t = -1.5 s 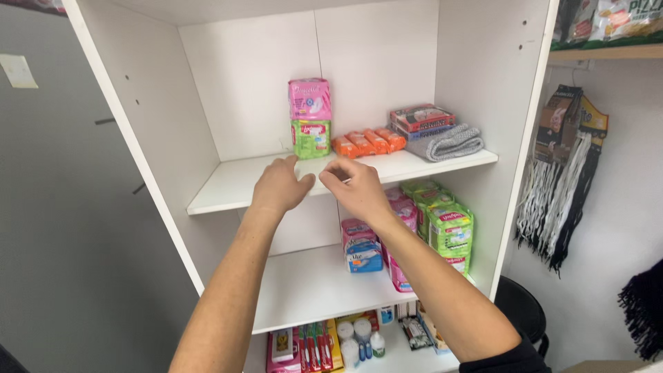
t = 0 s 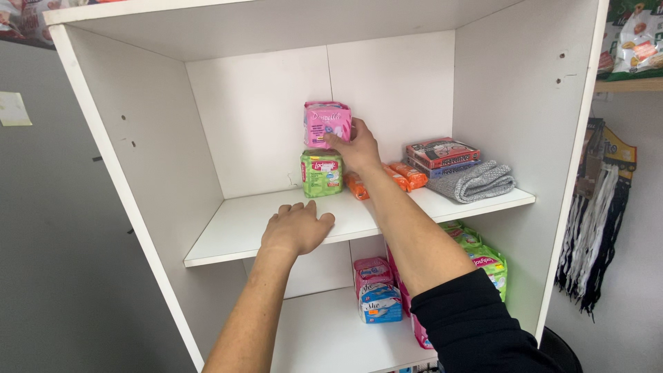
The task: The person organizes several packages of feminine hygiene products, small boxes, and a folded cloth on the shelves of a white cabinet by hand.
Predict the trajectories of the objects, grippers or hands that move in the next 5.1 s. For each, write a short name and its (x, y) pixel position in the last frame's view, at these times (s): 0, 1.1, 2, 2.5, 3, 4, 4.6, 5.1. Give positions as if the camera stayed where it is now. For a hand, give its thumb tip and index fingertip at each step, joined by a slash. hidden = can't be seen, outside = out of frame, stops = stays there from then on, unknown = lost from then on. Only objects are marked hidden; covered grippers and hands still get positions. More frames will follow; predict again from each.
large pink Doncella pad pack: (327, 124) (333, 159) (320, 171) (333, 169) (332, 194) (436, 362) (465, 336) (440, 287)
left hand: (326, 217)/(311, 208) (327, 187)/(289, 172) (320, 198)/(291, 161) (333, 197)/(289, 157) (346, 212)/(301, 172) outside/(391, 328) (463, 347)/(419, 313) (441, 306)/(404, 278)
right hand: (320, 132)/(343, 120) (343, 146)/(336, 147) (347, 163)/(349, 146) (342, 162)/(348, 146) (330, 188)/(328, 161) outside/(441, 314) (469, 352)/(480, 325) (503, 353)/(507, 335)

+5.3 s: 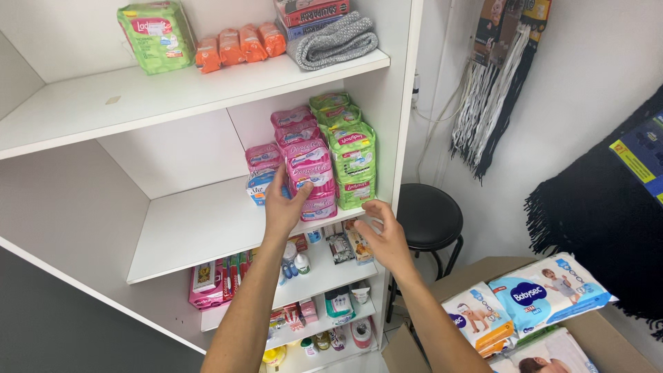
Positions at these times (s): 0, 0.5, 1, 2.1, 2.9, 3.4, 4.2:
large pink Doncella pad pack: (309, 167) (309, 170) (296, 181) stops
blue and white liner pack: (260, 189) (260, 189) (260, 189) (274, 204) (207, 219) (190, 230) (190, 230)
left hand: (314, 183)/(287, 161) (331, 201)/(278, 176) (322, 207)/(279, 184) (265, 213)/(261, 200) (196, 232)/(191, 217) (192, 206)/(188, 194) (169, 95)/(144, 61)
right hand: (354, 222)/(365, 205) (338, 216)/(348, 182) (326, 232)/(326, 204) (303, 258)/(307, 224) (287, 266)/(292, 235) (251, 212)/(250, 197) (208, 58)/(216, 38)

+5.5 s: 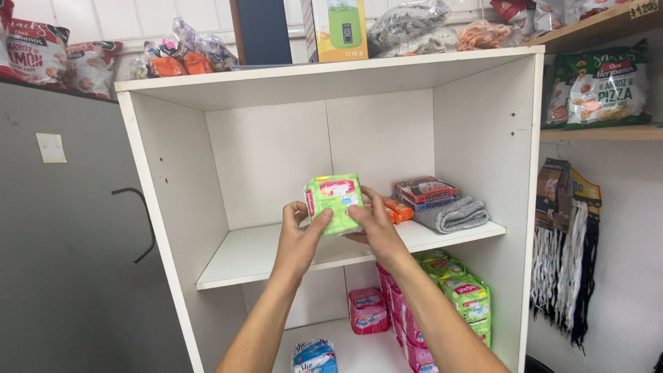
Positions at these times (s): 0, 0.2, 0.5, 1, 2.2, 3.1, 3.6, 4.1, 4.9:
green Ladysoft pad pack: (335, 204) (346, 250) (352, 313) (368, 355) (389, 353) (385, 336) (383, 331) (384, 333) (381, 327)
left hand: (334, 210)/(314, 207) (343, 252)/(312, 231) (347, 314)/(324, 283) (363, 363)/(338, 318) outside/(363, 357) (382, 360)/(361, 344) (380, 353)/(363, 342) (379, 356)/(361, 342) outside/(293, 372)
right hand: (345, 201)/(358, 190) (361, 249)/(361, 226) (373, 316)/(367, 288) (390, 358)/(378, 336) outside outside/(392, 358) outside/(391, 351) outside/(392, 353) outside/(337, 364)

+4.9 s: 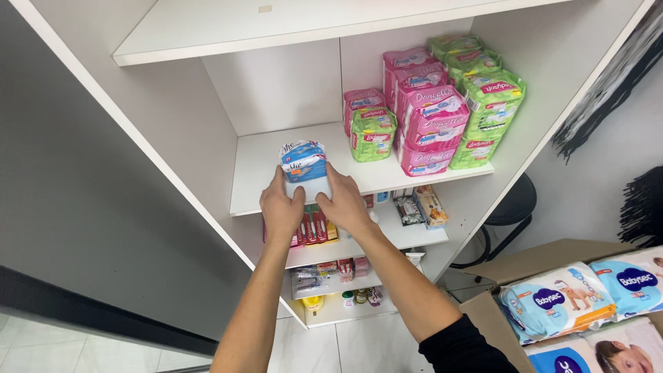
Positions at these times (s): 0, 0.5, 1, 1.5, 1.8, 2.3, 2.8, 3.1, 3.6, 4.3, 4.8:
green Ladysoft pad pack: (372, 134) (372, 134) (372, 134) (371, 126) (363, 129) (304, 136) (294, 132) (292, 131) (292, 131) (288, 131) (256, 135)
blue and white liner pack: (304, 162) (372, 162) (376, 161) (373, 166) (373, 166) (373, 166) (373, 166) (373, 166) (365, 172) (343, 169) (303, 177)
small pink Doncella liner pack: (363, 104) (363, 104) (363, 104) (363, 104) (363, 104) (362, 103) (355, 122) (348, 145) (364, 135) (349, 143) (299, 153)
left hand: (299, 189)/(279, 167) (365, 191)/(349, 163) (372, 190)/(353, 163) (372, 135)/(359, 116) (357, 137)/(351, 128) (308, 146)/(284, 130) (298, 145)/(274, 128) (296, 144)/(272, 127) (295, 148)/(270, 126) (286, 148)/(265, 127) (257, 155)/(230, 134)
right hand: (315, 194)/(322, 162) (376, 198)/(395, 165) (381, 201)/(397, 167) (390, 193)/(401, 160) (389, 185)/(396, 156) (346, 124)/(344, 112) (347, 120)/(352, 120) (345, 129)/(342, 121) (348, 141)/(355, 131) (328, 168)/(337, 142) (280, 175)/(292, 142)

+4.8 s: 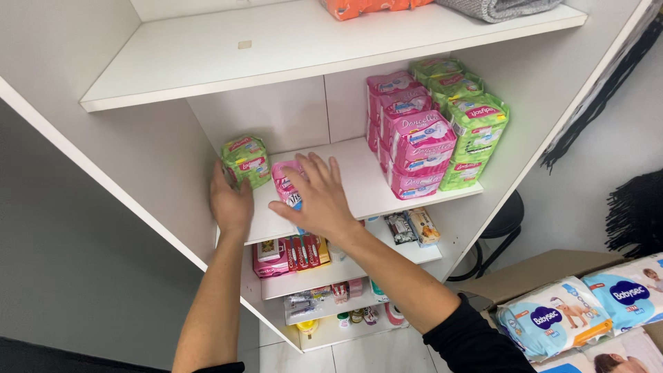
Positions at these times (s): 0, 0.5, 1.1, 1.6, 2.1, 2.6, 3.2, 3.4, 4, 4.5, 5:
green Ladysoft pad pack: (246, 162) (265, 151) (346, 140) (346, 133) (343, 134) (346, 133) (354, 130) stops
blue and white liner pack: (296, 206) (317, 208) (317, 208) (317, 208) (317, 208) (317, 208) (317, 208) (317, 208) (317, 208) (313, 207) (266, 199)
small pink Doncella liner pack: (290, 179) (299, 176) (299, 176) (299, 176) (299, 176) (299, 176) (299, 176) (299, 176) (320, 171) (325, 170) (327, 174)
left hand: (246, 181)/(218, 161) (254, 165)/(252, 147) (344, 141)/(330, 130) (366, 150)/(350, 133) (353, 158)/(341, 141) (368, 161)/(346, 143) (377, 167)/(367, 151) (339, 214)/(337, 204) (283, 181)/(309, 179) (313, 220)/(291, 191) (265, 209)/(239, 188)
right hand: (272, 205)/(283, 169) (330, 174)/(333, 162) (353, 198)/(353, 192) (360, 202)/(361, 194) (359, 197)/(354, 197) (359, 196)/(357, 198) (365, 197)/(365, 197) (363, 193)/(357, 190) (351, 184)/(342, 173) (338, 191)/(342, 158) (346, 191)/(349, 162)

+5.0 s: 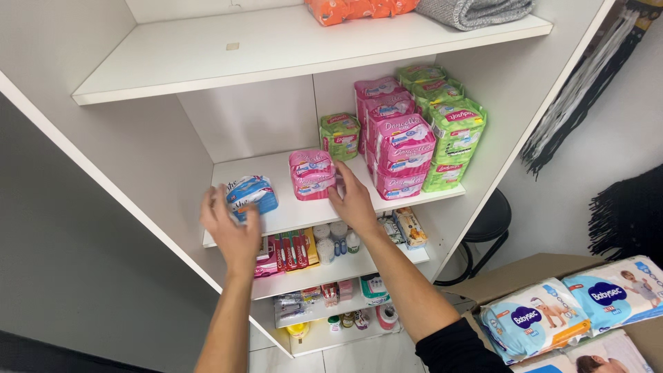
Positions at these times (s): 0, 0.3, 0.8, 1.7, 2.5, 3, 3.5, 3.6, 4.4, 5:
blue and white liner pack: (251, 197) (247, 199) (247, 199) (247, 199) (247, 199) (247, 199) (247, 199) (247, 199) (257, 200) (352, 191)
small pink Doncella liner pack: (312, 174) (311, 174) (336, 161) (343, 160) (346, 162) stops
left hand: (249, 206)/(223, 185) (314, 210)/(290, 183) (348, 192)/(323, 166) (348, 186)/(323, 162) (407, 193)/(415, 166) (346, 190)/(330, 166) (336, 195)/(334, 173) (335, 197)/(333, 173) (256, 228)/(233, 204) (347, 226)/(328, 190)
right hand: (329, 190)/(333, 163) (328, 192)/(329, 182) (340, 199)/(343, 171) (355, 200)/(350, 190) (435, 185)/(437, 161) (373, 222)/(362, 211) (339, 208)/(342, 176) (339, 208)/(341, 178) (279, 224)/(278, 190) (354, 221)/(361, 189)

